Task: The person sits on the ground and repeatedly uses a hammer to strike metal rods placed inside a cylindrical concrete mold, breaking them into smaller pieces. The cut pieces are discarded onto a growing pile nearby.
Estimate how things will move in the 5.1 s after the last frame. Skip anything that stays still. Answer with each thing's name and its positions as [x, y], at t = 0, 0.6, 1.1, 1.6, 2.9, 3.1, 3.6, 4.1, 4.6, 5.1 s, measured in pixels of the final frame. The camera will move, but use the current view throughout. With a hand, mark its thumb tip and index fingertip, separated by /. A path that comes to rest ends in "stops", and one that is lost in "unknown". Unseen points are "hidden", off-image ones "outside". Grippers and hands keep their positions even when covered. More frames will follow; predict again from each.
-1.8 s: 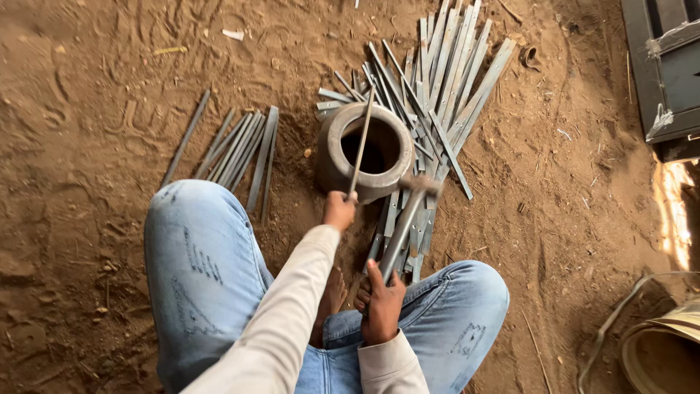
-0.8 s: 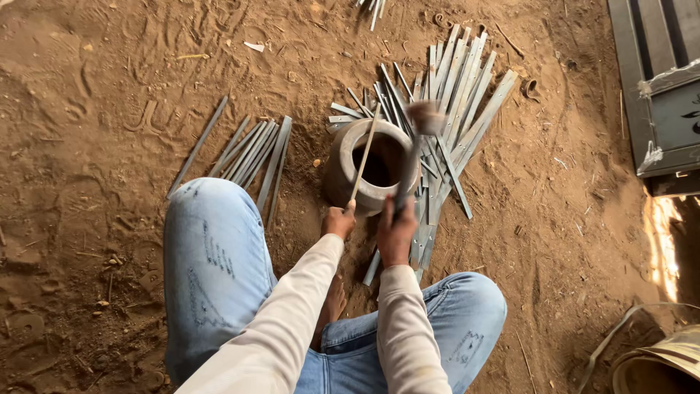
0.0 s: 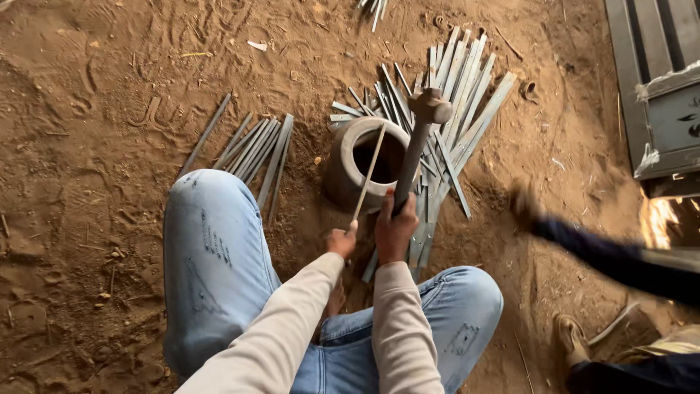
metal hammer: [415, 153] [395, 233] [393, 236] [394, 234] [425, 177] [430, 170] [403, 224] [403, 231] [411, 217] [394, 175]
thin flat metal strip: [369, 175] [359, 174] [375, 168] [378, 161] [379, 173] [388, 166] [373, 183] [389, 172] [372, 165] [374, 168]
left hand: [363, 213]/[351, 237] [352, 230]/[343, 237] [377, 192]/[387, 206] [382, 175]/[394, 190] [361, 192]/[351, 207] [358, 203]/[351, 223] [348, 227]/[337, 237] [391, 193]/[395, 209] [360, 206]/[357, 218] [363, 200]/[353, 211]
right hand: [389, 198]/[394, 200] [374, 265]/[383, 273] [376, 267]/[388, 274] [376, 265]/[387, 274] [396, 217]/[397, 222] [398, 209]/[401, 212] [386, 252]/[388, 264] [383, 257]/[384, 269] [392, 247]/[387, 257] [390, 201]/[389, 208]

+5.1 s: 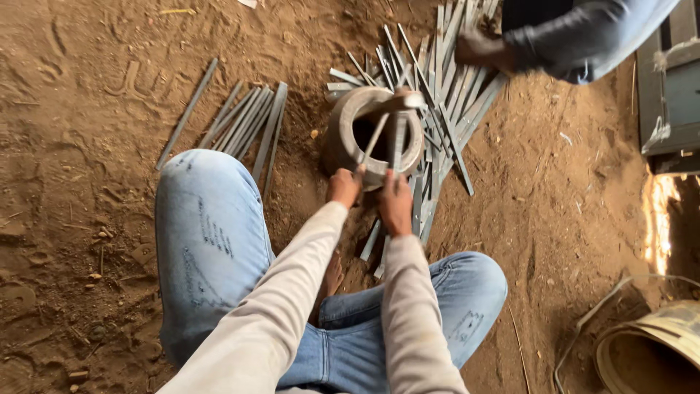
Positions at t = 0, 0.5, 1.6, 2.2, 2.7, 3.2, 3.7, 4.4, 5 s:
metal hammer: [398, 140] [402, 138] [390, 191] [389, 133] [393, 197] [388, 204] [395, 192] [400, 219] [367, 247]
thin flat metal strip: [377, 131] [373, 129] [380, 131] [364, 144] [363, 135] [386, 123] [361, 135] [355, 109] [378, 149]
left hand: [364, 165]/[352, 177] [355, 173]/[344, 188] [381, 173]/[374, 171] [354, 187]/[345, 208] [354, 186]/[350, 199] [388, 141]/[401, 155] [355, 185]/[356, 202] [328, 156]/[320, 161] [356, 198]/[349, 202]
right hand: [392, 168]/[390, 176] [390, 166]/[393, 170] [371, 216]/[381, 228] [380, 162]/[386, 165] [376, 219]/[385, 230] [370, 224]/[377, 236] [378, 214]/[373, 225] [378, 233]/[375, 245] [357, 244]/[360, 256]

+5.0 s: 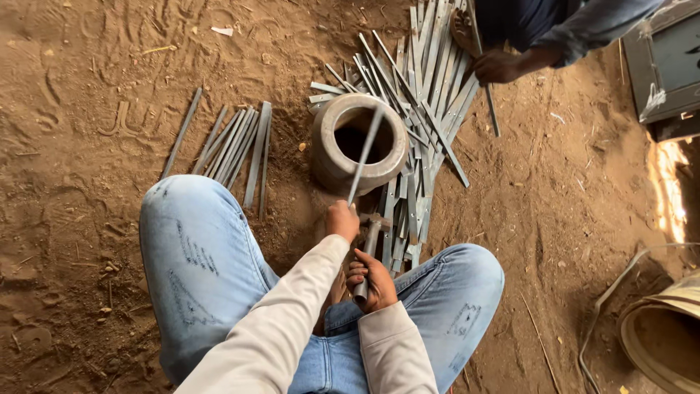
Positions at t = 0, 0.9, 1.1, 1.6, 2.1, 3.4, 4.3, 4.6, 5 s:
metal hammer: [369, 252] [385, 242] [419, 184] [417, 150] [427, 164] [406, 140] [383, 190] stops
thin flat metal strip: [365, 153] [358, 140] [361, 130] [364, 131] [350, 138] [348, 114] [351, 132] [355, 117] [343, 128]
left hand: [352, 205]/[347, 210] [354, 192]/[354, 195] [348, 187]/[347, 193] [348, 190]/[347, 196] [343, 196]/[344, 200] [350, 171]/[353, 185] [354, 175]/[348, 185] [365, 133]/[376, 148] [353, 176]/[346, 187]
right hand: [359, 250]/[362, 262] [369, 247]/[372, 260] [392, 226]/[386, 234] [391, 192]/[389, 199] [398, 192]/[401, 201] [381, 191]/[381, 195] [369, 221]/[380, 228] [367, 221]/[379, 226] [365, 220]/[370, 231]

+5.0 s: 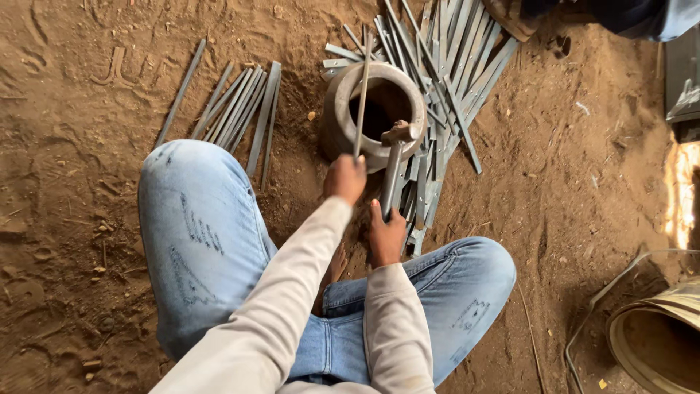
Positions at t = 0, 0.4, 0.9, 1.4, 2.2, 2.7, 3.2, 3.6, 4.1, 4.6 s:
metal hammer: [392, 175] [413, 110] [403, 171] [410, 180] [457, 124] [429, 121] [422, 97] [390, 178] [385, 183] [391, 171]
thin flat metal strip: [362, 101] [366, 96] [369, 107] [398, 102] [389, 94] [388, 111] [375, 119] [363, 118] [389, 94] [372, 106]
left hand: [366, 154]/[356, 165] [356, 152]/[358, 174] [360, 159]/[348, 167] [402, 119]/[413, 130] [367, 143]/[368, 163] [364, 154]/[356, 170] [352, 182]/[343, 183] [342, 172]/[332, 183] [389, 113]/[401, 129] [361, 162]/[353, 170]
right hand: [373, 202]/[376, 214] [381, 155]/[384, 155] [381, 202]/[394, 210] [389, 206]/[400, 212] [404, 169]/[403, 166] [397, 162]/[402, 165] [396, 141]/[403, 144] [373, 207]/[384, 212] [371, 206]/[381, 213] [375, 200]/[378, 213]

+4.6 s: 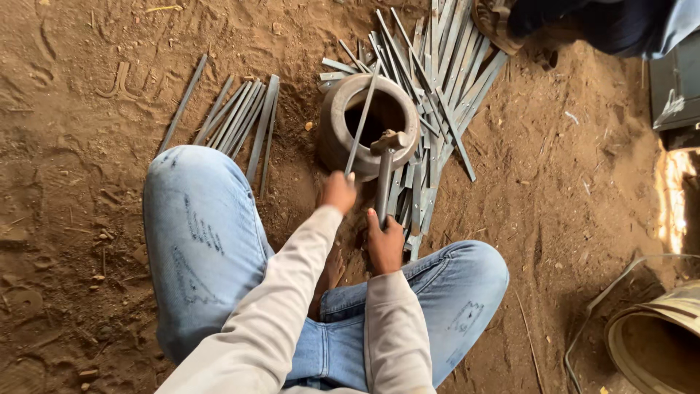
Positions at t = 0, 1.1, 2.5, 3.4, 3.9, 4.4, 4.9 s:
metal hammer: [384, 181] [394, 179] [394, 175] [434, 83] [403, 174] [387, 175] [466, 97]
thin flat metal strip: [363, 118] [376, 126] [370, 132] [355, 139] [362, 133] [360, 139] [365, 125]
left hand: [354, 173]/[347, 181] [385, 163]/[392, 175] [380, 187]/[378, 198] [345, 194]/[342, 212] [356, 188]/[348, 191] [349, 175]/[343, 185] [341, 171]/[336, 184]
right hand: [369, 209]/[372, 222] [376, 214]/[388, 220] [376, 215]/[389, 217] [394, 121]/[396, 116] [381, 195]/[386, 207] [369, 189]/[391, 199] [406, 146]/[408, 143]

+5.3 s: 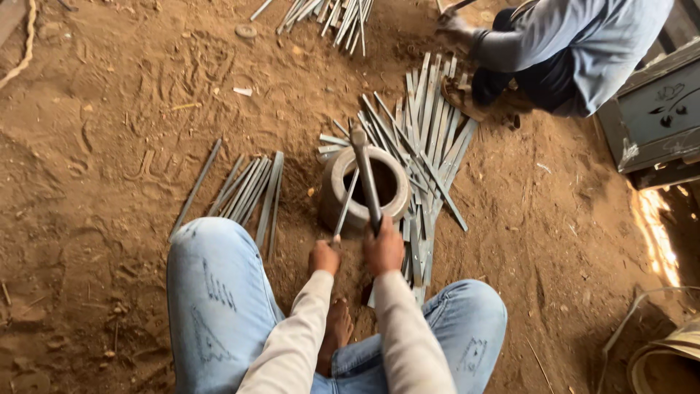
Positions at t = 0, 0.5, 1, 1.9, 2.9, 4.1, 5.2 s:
metal hammer: [367, 181] [382, 234] [377, 249] [382, 235] [387, 234] [415, 187] [383, 192]
thin flat metal strip: [347, 202] [361, 187] [374, 173] [361, 186] [360, 189] [364, 165] [357, 173]
left hand: [338, 232]/[332, 241] [361, 226]/[369, 234] [377, 189]/[389, 202] [361, 230]/[358, 238] [362, 238]/[357, 248] [355, 211]/[356, 227] [353, 221]/[349, 237]
right hand: [369, 223]/[377, 221] [368, 270]/[377, 274] [364, 274]/[374, 281] [370, 268]/[373, 277] [377, 270]/[384, 277] [385, 225]/[386, 224] [378, 226]/[385, 231]

